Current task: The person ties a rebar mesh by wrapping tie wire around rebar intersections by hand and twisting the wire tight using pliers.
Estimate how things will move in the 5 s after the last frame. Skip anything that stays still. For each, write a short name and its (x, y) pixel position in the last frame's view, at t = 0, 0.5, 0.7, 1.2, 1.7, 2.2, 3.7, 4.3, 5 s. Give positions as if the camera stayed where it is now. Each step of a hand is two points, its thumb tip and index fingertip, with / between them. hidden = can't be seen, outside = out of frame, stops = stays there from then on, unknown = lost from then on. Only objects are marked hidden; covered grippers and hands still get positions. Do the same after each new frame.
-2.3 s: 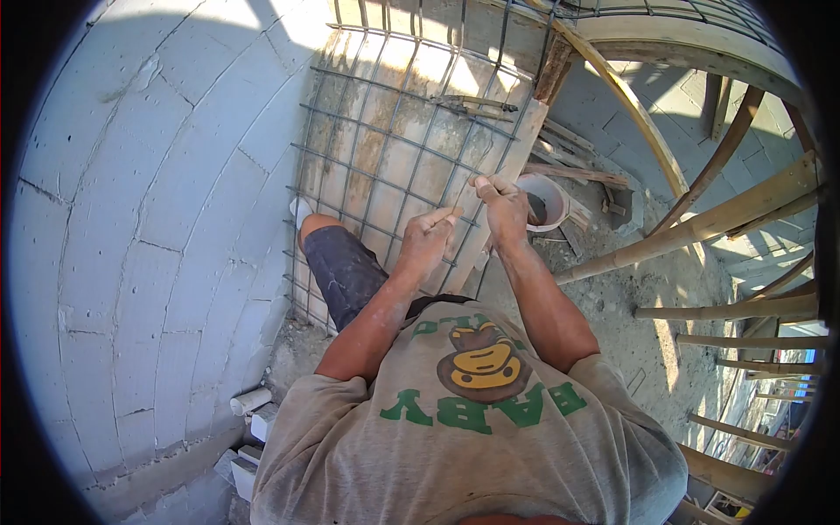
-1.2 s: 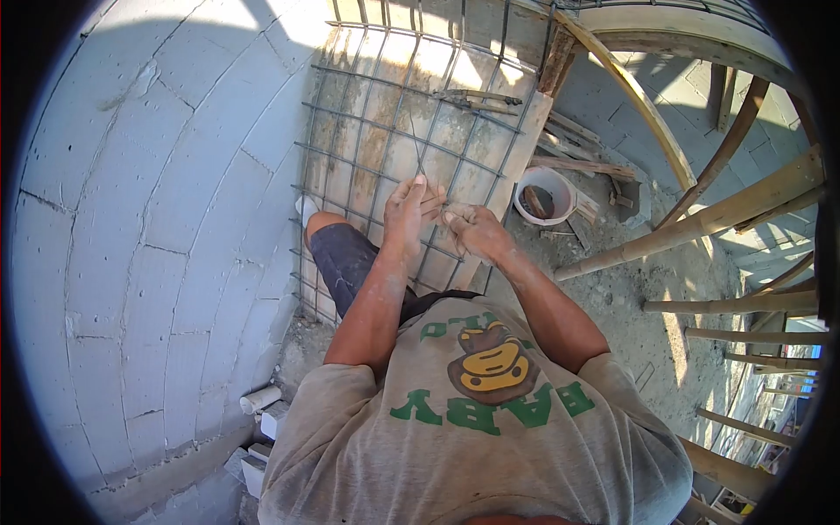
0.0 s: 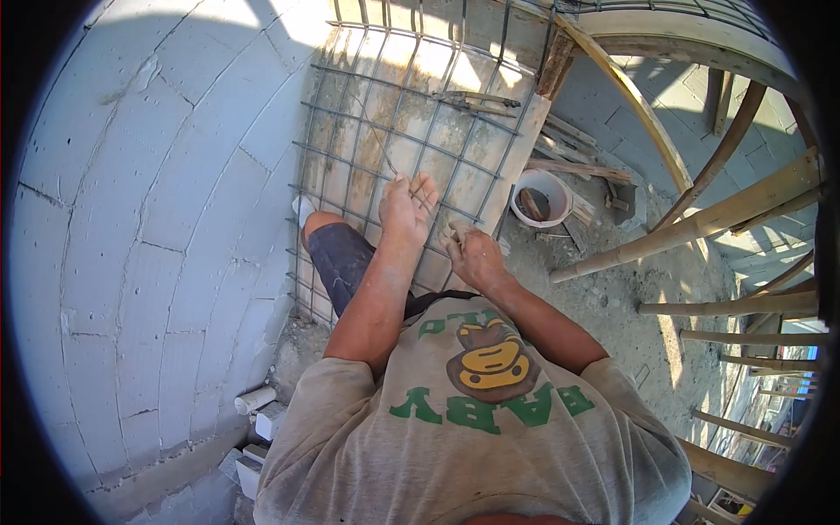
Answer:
thin tie wire: (399, 179) (395, 169) (399, 167) (406, 207) (383, 187) (381, 193) (373, 200) (388, 200) (407, 206)
left hand: (398, 177)/(406, 175) (395, 168)/(398, 172) (397, 162)/(401, 168) (377, 168)/(383, 172) (356, 156)/(361, 160) (359, 155)/(367, 167) (340, 174)/(361, 172) (332, 160)/(358, 157) (376, 172)/(387, 174)
right hand: (448, 243)/(454, 231) (438, 244)/(439, 255) (448, 240)/(445, 254) (444, 232)/(434, 247) (431, 231)/(429, 213) (429, 249)/(421, 265) (414, 233)/(420, 235) (422, 212)/(418, 226) (431, 226)/(434, 240)

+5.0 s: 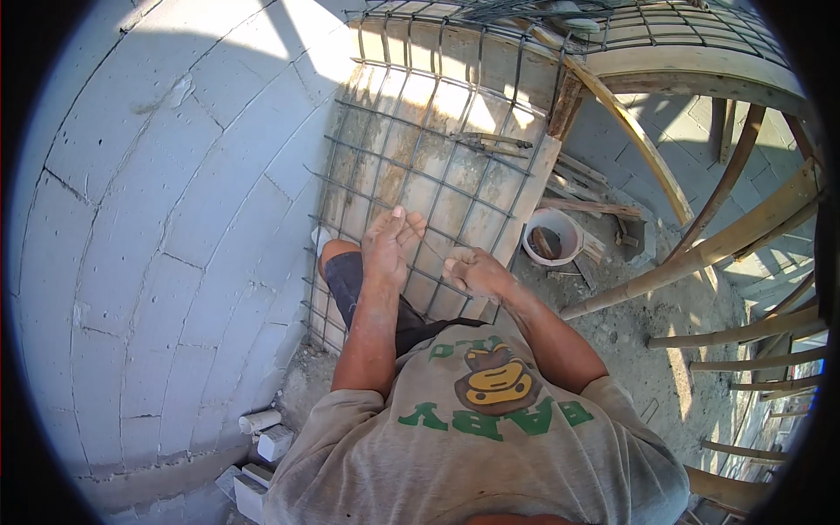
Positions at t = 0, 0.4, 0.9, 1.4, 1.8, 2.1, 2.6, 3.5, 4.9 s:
thin tie wire: (425, 241) (408, 243) (420, 223) (386, 193) (349, 195) (332, 184) (331, 184) (328, 184) (322, 194)
left hand: (398, 208)/(407, 211) (384, 205)/(392, 209) (410, 201)/(415, 208) (435, 242)/(430, 240) (341, 216)/(342, 219) (319, 197)/(320, 201) (325, 185)/(330, 191) (319, 185)/(321, 188) (326, 180)/(327, 188)
right hand: (447, 261)/(449, 274) (437, 270)/(436, 289) (458, 262)/(455, 275) (384, 199)/(378, 195) (372, 187)/(372, 183) (346, 174)/(348, 174) (336, 174)/(340, 177) (341, 183)/(344, 182) (320, 207)/(324, 197)

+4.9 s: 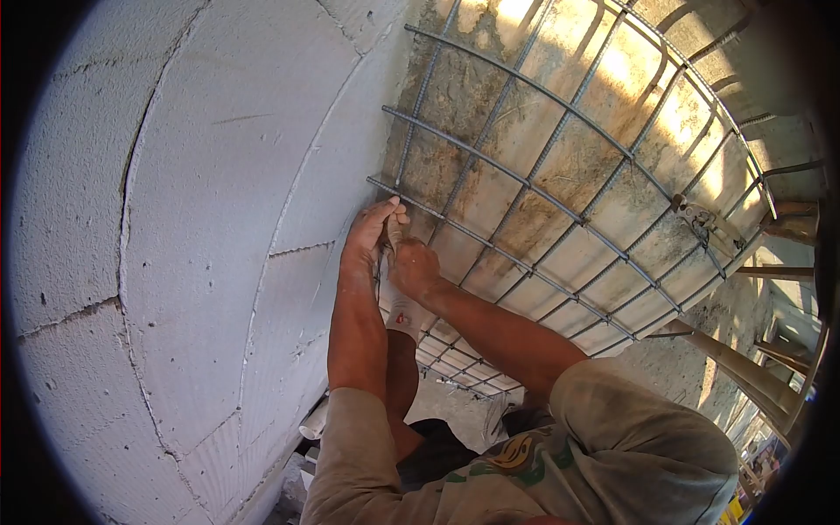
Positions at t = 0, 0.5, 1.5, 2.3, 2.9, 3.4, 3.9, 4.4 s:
metal pliers: (709, 226) (709, 226) (625, 279) (393, 256) (399, 261) stops
thin tie wire: (391, 226) (383, 243) (327, 257) (369, 233) (357, 276) hidden hidden hidden
left hand: (395, 200)/(398, 209) (396, 198)/(394, 212) (397, 198)/(385, 202) (383, 213)/(381, 209) (392, 214)/(391, 218) (411, 225)/(402, 221) (412, 228)/(417, 236) (421, 229)/(387, 238)
right hand: (391, 255)/(394, 227) (655, 263)/(660, 242) (604, 314)/(602, 277) (381, 267)/(381, 264) (400, 239)/(380, 264) (392, 288)/(386, 296) (407, 283)/(386, 306) (387, 289)/(383, 296)

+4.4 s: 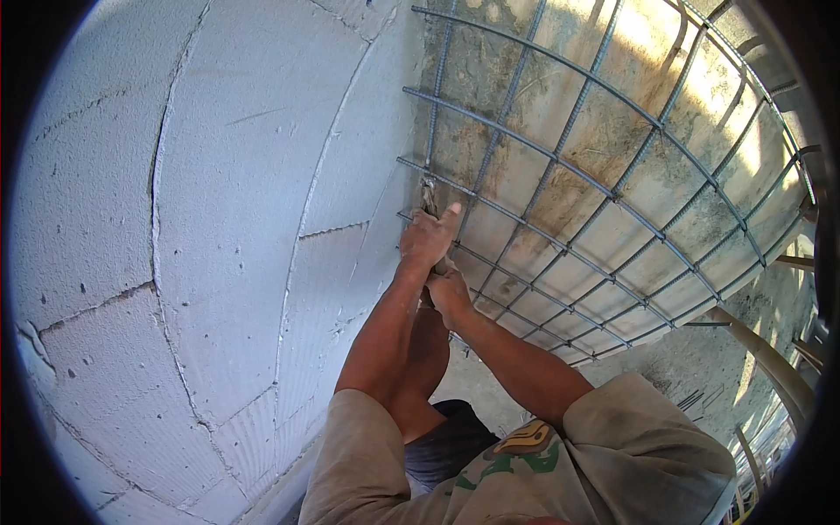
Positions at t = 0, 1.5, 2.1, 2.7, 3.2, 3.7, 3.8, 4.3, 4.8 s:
metal pliers: (434, 236) (453, 243) (467, 243) (445, 240) (442, 244) (463, 240) (459, 243) (446, 242) (440, 245)
left hand: (452, 207)/(420, 217) (465, 203)/(463, 220) (461, 196)/(465, 200) (456, 207)/(440, 208) (447, 203)/(457, 211) (465, 204)/(467, 208) (462, 208)/(465, 216) (462, 210)/(454, 218) (443, 206)/(451, 216)
right hand: (419, 268)/(415, 274) (454, 275)/(450, 272) (477, 253)/(463, 270) (440, 276)/(443, 276) (445, 274)/(427, 275) (473, 264)/(460, 270) (461, 277)/(465, 268) (438, 279)/(437, 280) (433, 274)/(420, 276)

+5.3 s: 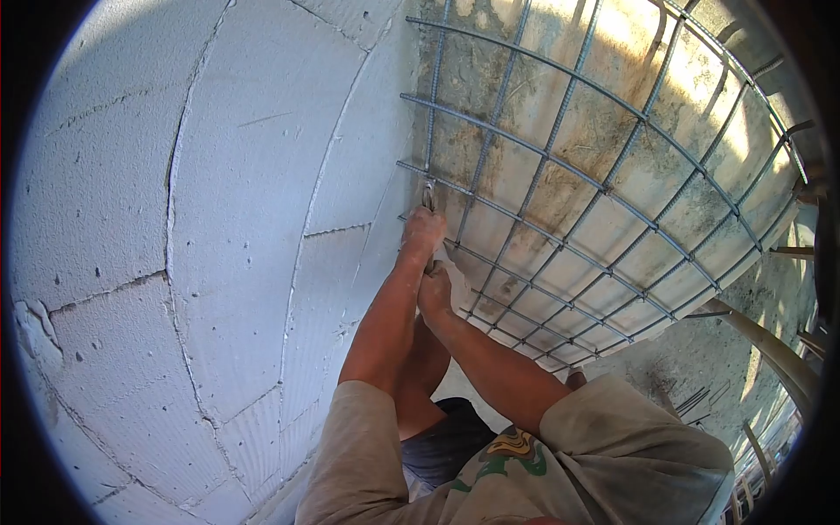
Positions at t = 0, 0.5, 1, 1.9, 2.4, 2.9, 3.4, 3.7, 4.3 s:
left hand: (440, 221)/(431, 219) (442, 202)/(450, 214) (444, 217)/(428, 216) (449, 223)/(430, 219) (448, 195)/(453, 205) (450, 203)/(433, 213) (440, 197)/(448, 209) (443, 197)/(419, 204) (427, 199)/(420, 202)
right hand: (416, 266)/(423, 271) (425, 255)/(409, 270) (412, 272)/(416, 270) (417, 273)/(419, 279) (433, 262)/(424, 276) (425, 263)/(433, 270) (429, 257)/(415, 274) (421, 263)/(417, 268) (426, 267)/(425, 265)

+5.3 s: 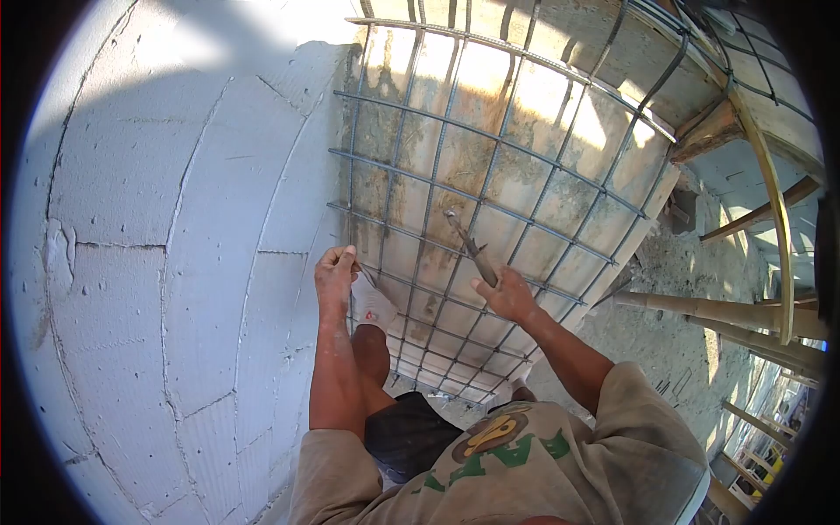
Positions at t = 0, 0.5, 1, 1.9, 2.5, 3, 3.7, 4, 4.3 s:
metal pliers: (475, 252) (619, 185) (612, 181) stops
thin tie wire: (353, 269) (395, 349) (469, 389) (631, 449) (642, 428) (629, 417) (527, 247) (411, 171) (398, 163)
left hand: (352, 248)/(356, 254) (395, 337)/(399, 336) (472, 385)/(472, 382) (635, 451)/(632, 442) (644, 425)/(636, 420) (625, 417)/(624, 407) (510, 235)/(518, 237) (392, 189)/(390, 186) (375, 173)/(380, 174)
right hand: (475, 285)/(483, 261) (630, 198)/(645, 165) (560, 337)/(562, 297) (633, 454)/(622, 451) (644, 443)/(638, 436) (640, 429)/(633, 419) (541, 253)/(536, 256) (449, 173)/(450, 170) (415, 156)/(418, 153)

